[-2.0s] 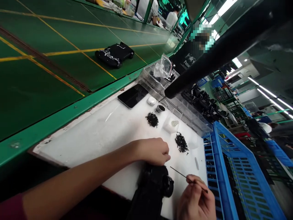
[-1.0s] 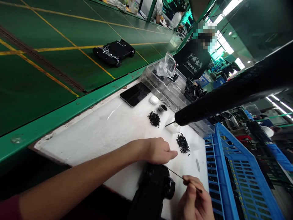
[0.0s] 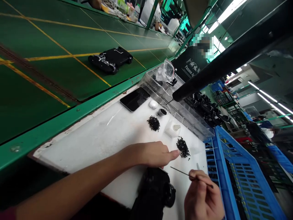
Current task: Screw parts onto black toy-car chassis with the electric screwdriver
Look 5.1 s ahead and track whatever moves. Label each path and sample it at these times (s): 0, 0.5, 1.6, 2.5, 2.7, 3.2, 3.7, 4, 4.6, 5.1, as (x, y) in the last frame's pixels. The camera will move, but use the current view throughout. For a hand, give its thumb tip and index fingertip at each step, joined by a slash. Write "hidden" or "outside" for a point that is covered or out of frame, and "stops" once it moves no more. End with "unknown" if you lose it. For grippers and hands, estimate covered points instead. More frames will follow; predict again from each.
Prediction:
black toy-car chassis: (154, 194) (153, 195) (153, 197) (155, 196) (156, 196) (156, 192) (156, 186) (162, 179) (176, 172) (173, 171)
thin metal applicator rod: (190, 176) (177, 177) (183, 181) (185, 178) (185, 179) (196, 159) (181, 124) stops
left hand: (182, 151)/(163, 170) (183, 150)/(163, 171) (182, 151)/(163, 171) (164, 171)/(165, 174) (163, 169)/(166, 175) (165, 161)/(162, 168) (175, 154)/(163, 165) (176, 154)/(164, 158) (176, 157)/(175, 157) (175, 155)/(170, 158)
right hand: (201, 181)/(200, 178) (184, 182)/(183, 179) (192, 184)/(190, 184) (196, 184)/(195, 180) (197, 184)/(196, 181) (206, 163)/(204, 162) (184, 128)/(185, 125) (181, 160)/(184, 151) (182, 166)/(196, 162) (179, 166)/(191, 162)

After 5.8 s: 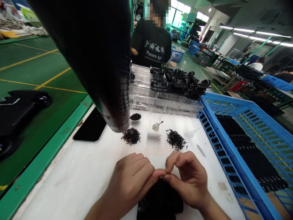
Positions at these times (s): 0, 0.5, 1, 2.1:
black toy-car chassis: (159, 202) (161, 205) (164, 205) (167, 211)
right hand: (167, 178)/(179, 169) (166, 182)/(174, 166) (163, 182)/(170, 165) (162, 175)/(170, 166)

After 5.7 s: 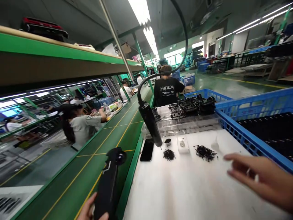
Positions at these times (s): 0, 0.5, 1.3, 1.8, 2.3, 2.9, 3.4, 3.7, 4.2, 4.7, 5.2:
black toy-car chassis: hidden (182, 201) (202, 188) (200, 188) (203, 186) (204, 187) (203, 190) (199, 195) (199, 196) (200, 194) (207, 194)
right hand: (226, 183)/(217, 167) (188, 213)/(177, 189) (205, 154)/(202, 151) (202, 154)/(201, 157) (190, 170)/(191, 173) (189, 178)/(187, 174) (186, 179)/(185, 179) (190, 181)/(191, 185) (189, 181)/(189, 184) (190, 183)/(192, 186) (190, 194)/(195, 201)

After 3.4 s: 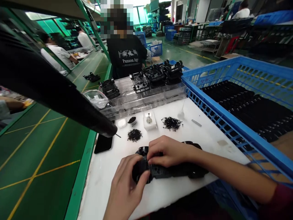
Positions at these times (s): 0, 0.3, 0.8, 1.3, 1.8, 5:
black toy-car chassis: (168, 165) (175, 162) (179, 161) (175, 163) (170, 172) (188, 163)
left hand: (144, 172)/(143, 160) (144, 184)/(141, 167) (146, 179)/(143, 171) (144, 180)/(143, 171) (142, 183)/(143, 171) (152, 179)/(147, 163)
right hand: (151, 163)/(150, 164) (156, 162)/(157, 165) (154, 163)/(155, 165) (156, 164)/(158, 166) (156, 175)/(161, 179) unknown

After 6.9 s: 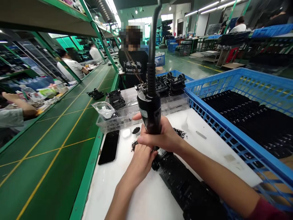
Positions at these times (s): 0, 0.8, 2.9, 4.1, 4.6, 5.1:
black toy-car chassis: (185, 186) (182, 183) (187, 218) outside outside outside
black electric screwdriver: (150, 116) (151, 123) (89, 92) stops
left hand: (155, 151)/(158, 143) (154, 154)/(158, 145) (180, 207)/(175, 199) (185, 202)/(172, 166) (176, 176)/(175, 156) (185, 189)/(185, 164)
right hand: (136, 142)/(136, 122) (136, 151)/(132, 128) (191, 168)/(189, 170) (188, 189)/(182, 195) (188, 183)/(182, 180) (193, 142)/(193, 137)

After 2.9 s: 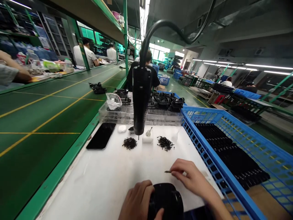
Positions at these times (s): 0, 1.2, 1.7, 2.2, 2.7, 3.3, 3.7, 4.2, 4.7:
black toy-car chassis: (166, 202) (165, 208) (163, 211) (163, 218) (162, 215) outside outside stops
small white glue bottle: (175, 137) (175, 137) (175, 137) (175, 137) (176, 139) (206, 188) (207, 188) (202, 185) (202, 185)
left hand: (155, 206)/(155, 193) (163, 196)/(159, 165) (161, 173)/(162, 158) (164, 188)/(169, 168) (163, 189)/(170, 174) (161, 184)/(169, 178) (161, 187)/(170, 179) (161, 186)/(168, 184) (161, 188)/(167, 184)
right hand: (174, 170)/(171, 173) (168, 186)/(161, 191) (168, 184)/(164, 180) (180, 149)/(180, 147) (171, 141)/(176, 140) (199, 191)/(200, 186) (209, 189)/(203, 188) (201, 185)/(199, 187) (199, 186)/(199, 187)

